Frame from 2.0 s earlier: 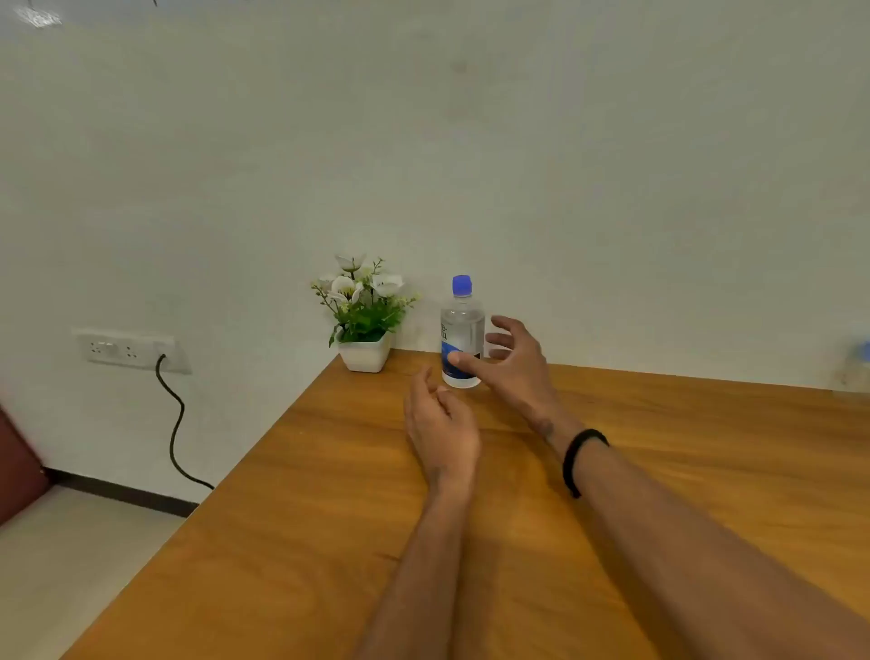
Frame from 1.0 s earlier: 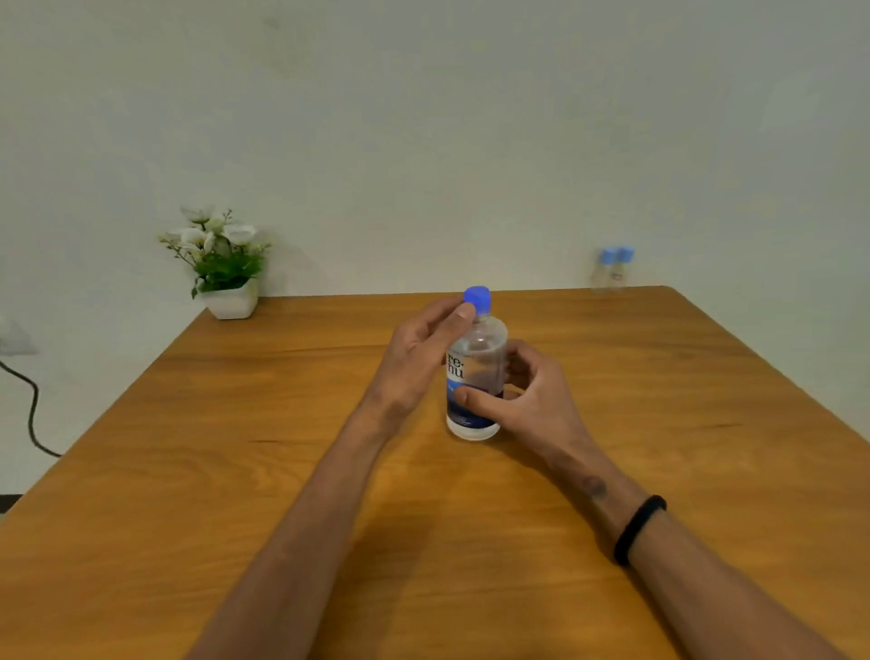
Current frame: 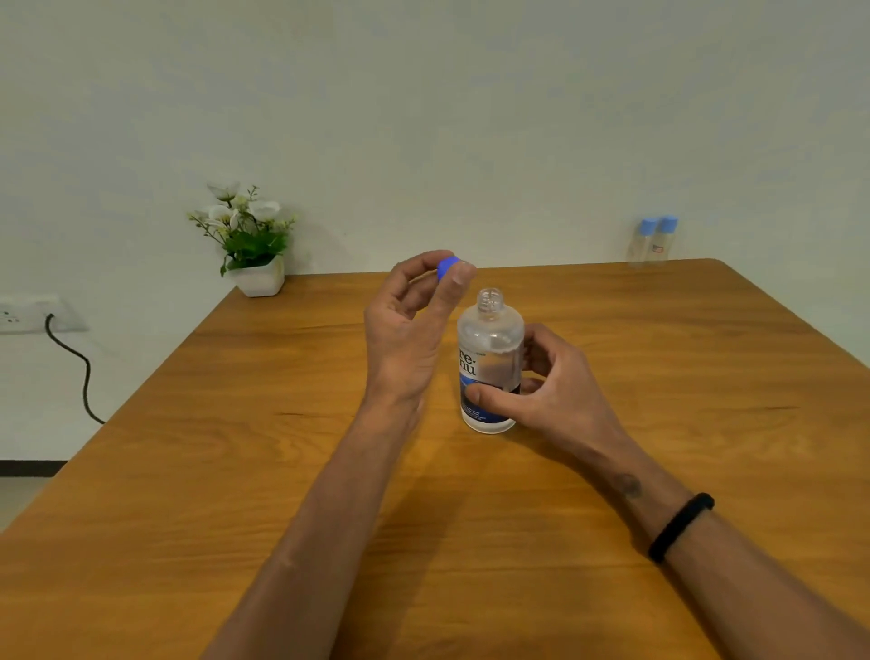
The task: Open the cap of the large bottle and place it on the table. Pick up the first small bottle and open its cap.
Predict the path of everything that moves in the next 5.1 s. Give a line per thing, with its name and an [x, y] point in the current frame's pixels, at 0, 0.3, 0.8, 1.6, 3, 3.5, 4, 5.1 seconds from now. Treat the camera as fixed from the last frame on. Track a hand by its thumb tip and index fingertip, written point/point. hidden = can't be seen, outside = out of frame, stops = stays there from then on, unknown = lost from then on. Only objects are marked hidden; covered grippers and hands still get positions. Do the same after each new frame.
large clear bottle with blue label: [489, 366] [487, 367] [398, 373] [390, 372] stops
large dark blue cap: [449, 268] [406, 343] [338, 417] [325, 413] stops
small clear bottle: [642, 248] [642, 248] [642, 248] [642, 248] [642, 248] [609, 287] [514, 362] [529, 367]
small light blue cap: [648, 226] [648, 226] [648, 226] [648, 226] [648, 226] [609, 259] [532, 329] hidden
left hand: [461, 270]/[447, 261] [408, 309]/[405, 354] [355, 397]/[343, 400] [544, 424]/[537, 443] [651, 248]/[627, 247] [626, 291]/[603, 295] [530, 373]/[504, 358] [539, 381]/[527, 369]
right hand: [469, 394]/[493, 337] [463, 397]/[490, 340] [370, 403]/[405, 340] [540, 407]/[555, 377] [673, 285]/[666, 277] [667, 279]/[667, 280] [553, 323]/[548, 341] [541, 333]/[547, 343]

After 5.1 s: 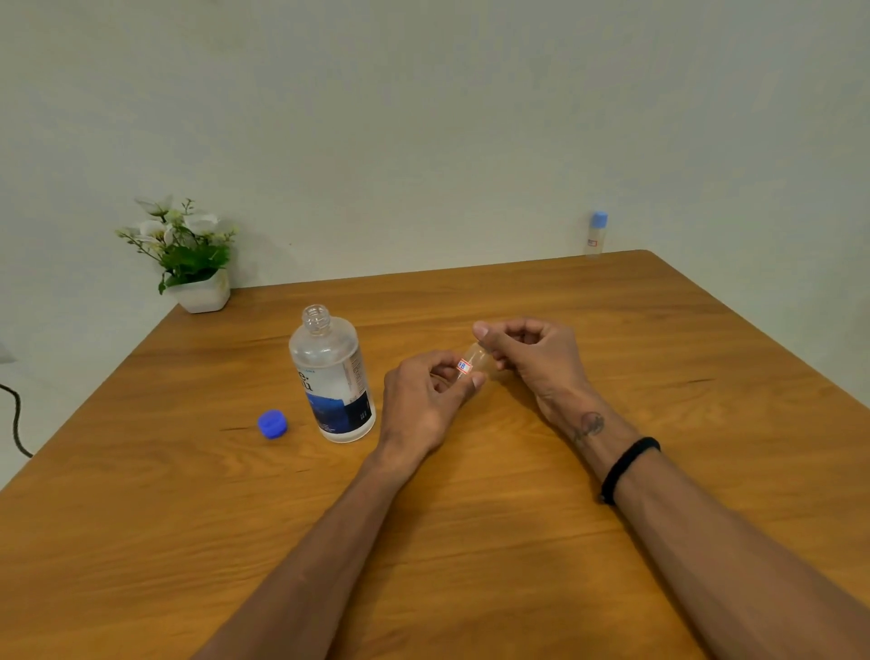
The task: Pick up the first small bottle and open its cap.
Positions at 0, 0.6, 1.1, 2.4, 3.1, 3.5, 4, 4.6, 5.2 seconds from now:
small light blue cap: hidden [483, 325] [483, 325] [487, 330] [492, 331] [503, 318] [513, 324] [510, 358] [439, 404]
left hand: [480, 374]/[470, 364] [472, 363]/[470, 355] [474, 363]/[469, 354] [478, 364]/[473, 354] [477, 363]/[476, 355] [479, 363]/[475, 355] [474, 363]/[463, 348] [467, 383]/[453, 354] [437, 438]/[435, 416]
right hand: [479, 329]/[487, 338] [485, 323]/[492, 303] [489, 327]/[493, 310] [490, 323]/[494, 312] [491, 318]/[492, 310] [506, 316]/[508, 304] [509, 330]/[507, 313] [503, 372]/[514, 351] [441, 420]/[451, 412]

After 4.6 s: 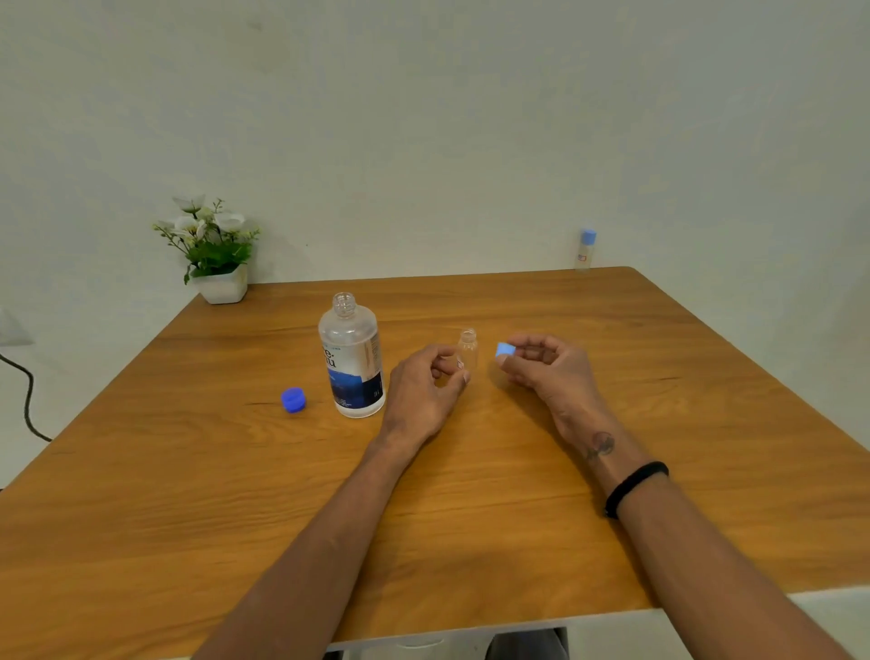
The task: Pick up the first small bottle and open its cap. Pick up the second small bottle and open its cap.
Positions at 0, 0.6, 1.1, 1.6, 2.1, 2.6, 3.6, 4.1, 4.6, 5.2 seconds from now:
small light blue cap: [506, 351] [442, 388] stops
small clear bottle: [585, 256] [585, 256] [585, 256] [585, 256] [585, 252] [572, 271] [471, 401] [477, 409] [485, 396] [486, 398]
small light blue cap: [587, 237] [587, 237] [587, 237] [587, 237] [588, 236] [572, 252] [449, 364] [449, 378] [469, 368] [466, 380]
left hand: [468, 369]/[456, 345] [441, 414]/[439, 396] [512, 426]/[516, 421] [560, 337]/[553, 343] [566, 319]/[555, 320] [558, 308]/[557, 310] [450, 361]/[461, 336] [471, 373]/[453, 361] [463, 378]/[454, 339] [474, 388]/[459, 363]
right hand: [499, 361]/[510, 344] [444, 401]/[453, 393] [516, 395]/[529, 392] [574, 318]/[576, 324] [564, 272]/[567, 269] [563, 298]/[560, 294] [470, 404]/[460, 391] [472, 417]/[467, 389] [478, 405]/[481, 379] [476, 410]/[478, 384]

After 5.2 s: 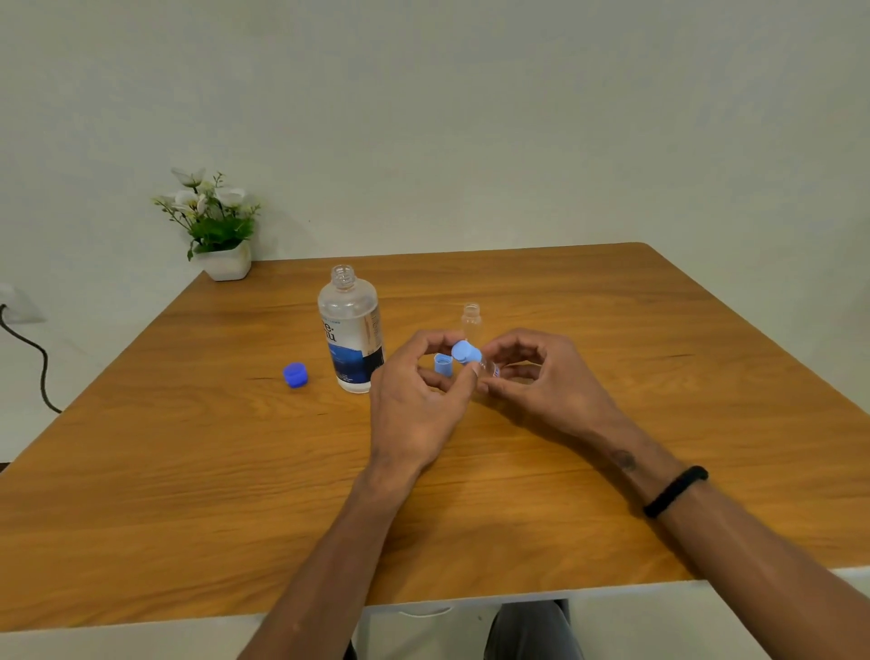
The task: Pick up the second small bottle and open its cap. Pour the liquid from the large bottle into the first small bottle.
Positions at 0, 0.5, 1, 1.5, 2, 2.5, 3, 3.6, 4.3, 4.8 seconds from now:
large clear bottle with blue label: [351, 332] [351, 332] [351, 332] [351, 332] [351, 332] [351, 332] [351, 332] [353, 335] [570, 257] [565, 311]
small clear bottle: [488, 373] [499, 356] [497, 355] [497, 356] [496, 357] [491, 361] [491, 361] [491, 361] [491, 361] [487, 347]
small light blue cap: [466, 352] [450, 369] [450, 382] hidden hidden hidden hidden hidden [413, 361] hidden
left hand: [475, 362]/[461, 337] [460, 374]/[441, 365] [465, 385]/[453, 368] [464, 387]/[464, 352] [430, 361]/[440, 346] [441, 399]/[454, 357] [294, 371]/[286, 337] [303, 350]/[334, 347] [491, 382]/[469, 356] [503, 353]/[490, 339]
right hand: [478, 385]/[481, 359] [494, 363]/[508, 347] [490, 362]/[504, 342] [491, 365]/[505, 347] [491, 366]/[505, 348] [485, 372]/[514, 331] [349, 356]/[393, 301] [314, 347]/[361, 306] [542, 276]/[591, 220] [538, 324]/[575, 269]

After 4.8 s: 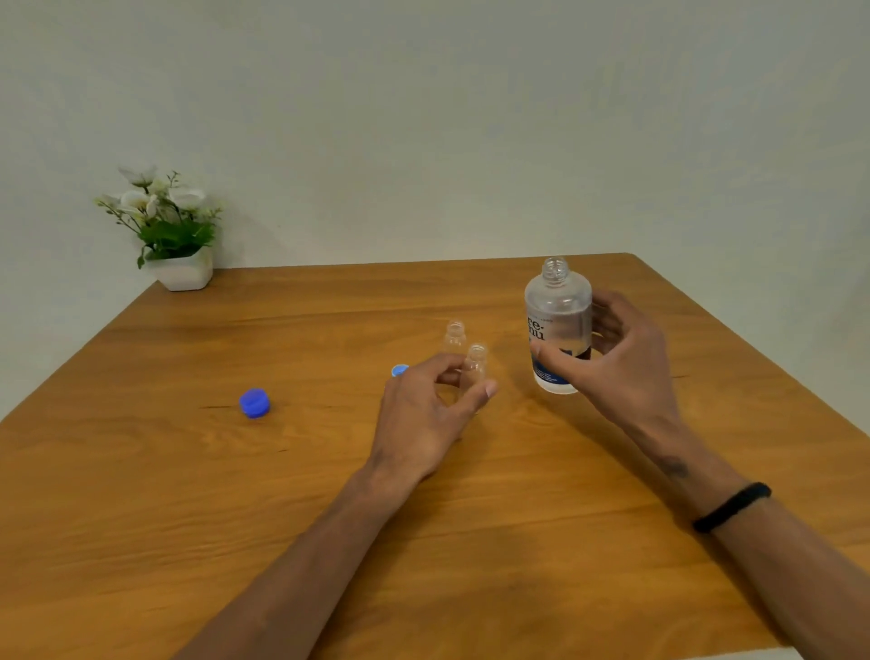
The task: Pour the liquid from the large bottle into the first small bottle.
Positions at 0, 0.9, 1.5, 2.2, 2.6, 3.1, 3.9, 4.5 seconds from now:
large clear bottle with blue label: [559, 331] [545, 337] [542, 338] stops
small clear bottle: [474, 373] [483, 354] [481, 368] [479, 375] stops
left hand: [492, 379]/[478, 363] [493, 361]/[476, 338] [499, 376]/[478, 358] [498, 379]/[478, 362] stops
right hand: [531, 347]/[570, 286] [526, 372]/[546, 302] [531, 373]/[543, 304] [535, 375]/[539, 306] [533, 376]/[537, 306] [537, 376]/[539, 303] stops

